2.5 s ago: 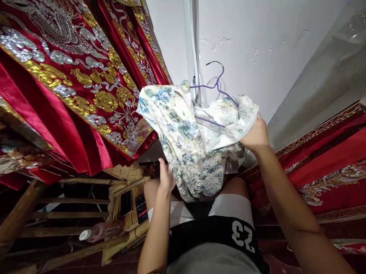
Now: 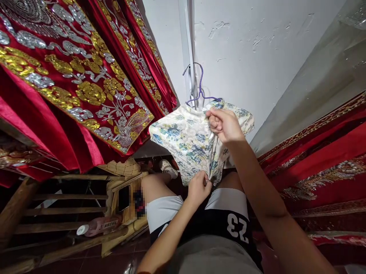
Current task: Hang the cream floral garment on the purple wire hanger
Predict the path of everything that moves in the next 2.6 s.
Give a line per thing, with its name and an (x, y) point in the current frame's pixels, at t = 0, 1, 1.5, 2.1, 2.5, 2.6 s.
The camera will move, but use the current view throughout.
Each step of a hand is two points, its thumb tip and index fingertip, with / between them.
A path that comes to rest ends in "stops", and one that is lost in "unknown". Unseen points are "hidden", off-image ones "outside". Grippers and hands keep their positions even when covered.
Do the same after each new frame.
cream floral garment: (200, 141) (196, 139) (204, 150) (199, 169) (204, 170) (204, 163)
left hand: (207, 182)/(208, 182) (145, 146)/(148, 143) (173, 157)/(173, 159) (204, 168)/(202, 152) (201, 179)/(203, 169) (199, 190)/(197, 191)
right hand: (207, 109)/(207, 117) (202, 156)/(202, 164) (216, 163)/(218, 173) (198, 163)/(191, 161) (204, 154)/(208, 153) (209, 133)/(208, 125)

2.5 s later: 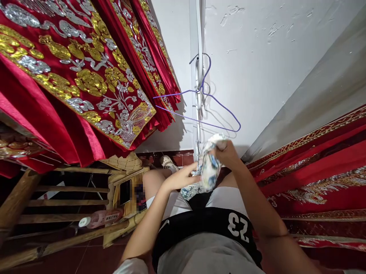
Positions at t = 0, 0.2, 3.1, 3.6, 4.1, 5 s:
cream floral garment: (207, 167) (207, 160) hidden hidden (200, 147) (201, 140)
left hand: (203, 177)/(206, 167) (201, 188)/(199, 188) unknown
right hand: (208, 151)/(212, 151) (214, 130)/(213, 121) (228, 243)/(199, 205) (215, 204)/(199, 193) (210, 172)/(211, 182) (213, 137)/(211, 143)

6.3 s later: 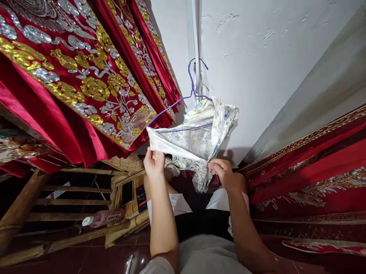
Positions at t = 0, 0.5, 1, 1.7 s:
cream floral garment: (200, 141) (211, 157) (214, 182) (190, 154)
left hand: (148, 146)/(153, 140) (190, 162)/(194, 166) (215, 173)/(214, 156) (160, 151)/(158, 155)

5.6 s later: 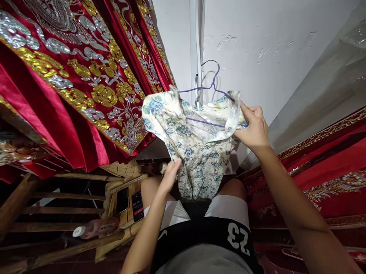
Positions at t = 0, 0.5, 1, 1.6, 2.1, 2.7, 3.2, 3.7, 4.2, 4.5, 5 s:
cream floral garment: (196, 141) (200, 152) (195, 151) (196, 149) (196, 145) (203, 145) (199, 145) (203, 146) (203, 142) (206, 163) (199, 185)
purple wire hanger: (210, 100) (202, 116) stops
right hand: (231, 127)/(237, 105) (232, 163)/(229, 161) (205, 174)/(207, 182) (204, 177)/(206, 185) (205, 178)/(205, 185) (208, 156)/(209, 162) (210, 120)/(209, 123) (205, 129)/(206, 134) (209, 158)/(209, 162) (217, 171)/(222, 179) (201, 170)/(192, 174)

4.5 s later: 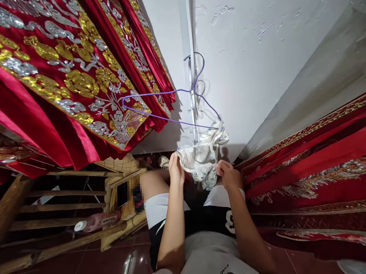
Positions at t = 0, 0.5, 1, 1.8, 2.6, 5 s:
cream floral garment: (203, 156) (196, 178) (205, 160) (197, 151) (217, 139) (185, 146)
purple wire hanger: (182, 104) (182, 104) (182, 104) (209, 103) (205, 97) (195, 107)
left hand: (176, 152)/(178, 153) (197, 153)/(197, 154) (188, 174)/(188, 178) (173, 127)/(176, 127) (173, 104)/(166, 108) unknown
right hand: (215, 164)/(220, 171) (198, 163)/(189, 168) (209, 123)/(205, 118) (218, 129)/(217, 128) (274, 95)/(255, 107) (203, 162)/(204, 170)

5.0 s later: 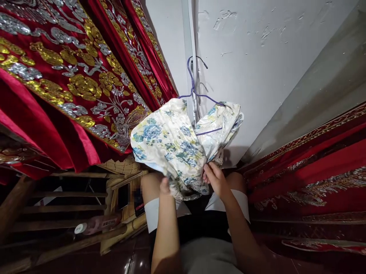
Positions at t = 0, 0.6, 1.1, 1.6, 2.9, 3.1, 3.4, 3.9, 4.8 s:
cream floral garment: (186, 148) (189, 146) (202, 140) (203, 140) (209, 154) (219, 166) (205, 184) (193, 158) (196, 158)
purple wire hanger: (196, 109) (190, 105) (190, 105) (190, 105) (190, 105) (190, 105) (190, 105) (190, 105) (205, 110)
right hand: (204, 164)/(206, 173) (202, 164)/(203, 174) (198, 138)/(196, 148) (199, 113)/(199, 125) (208, 160)/(208, 170) unknown

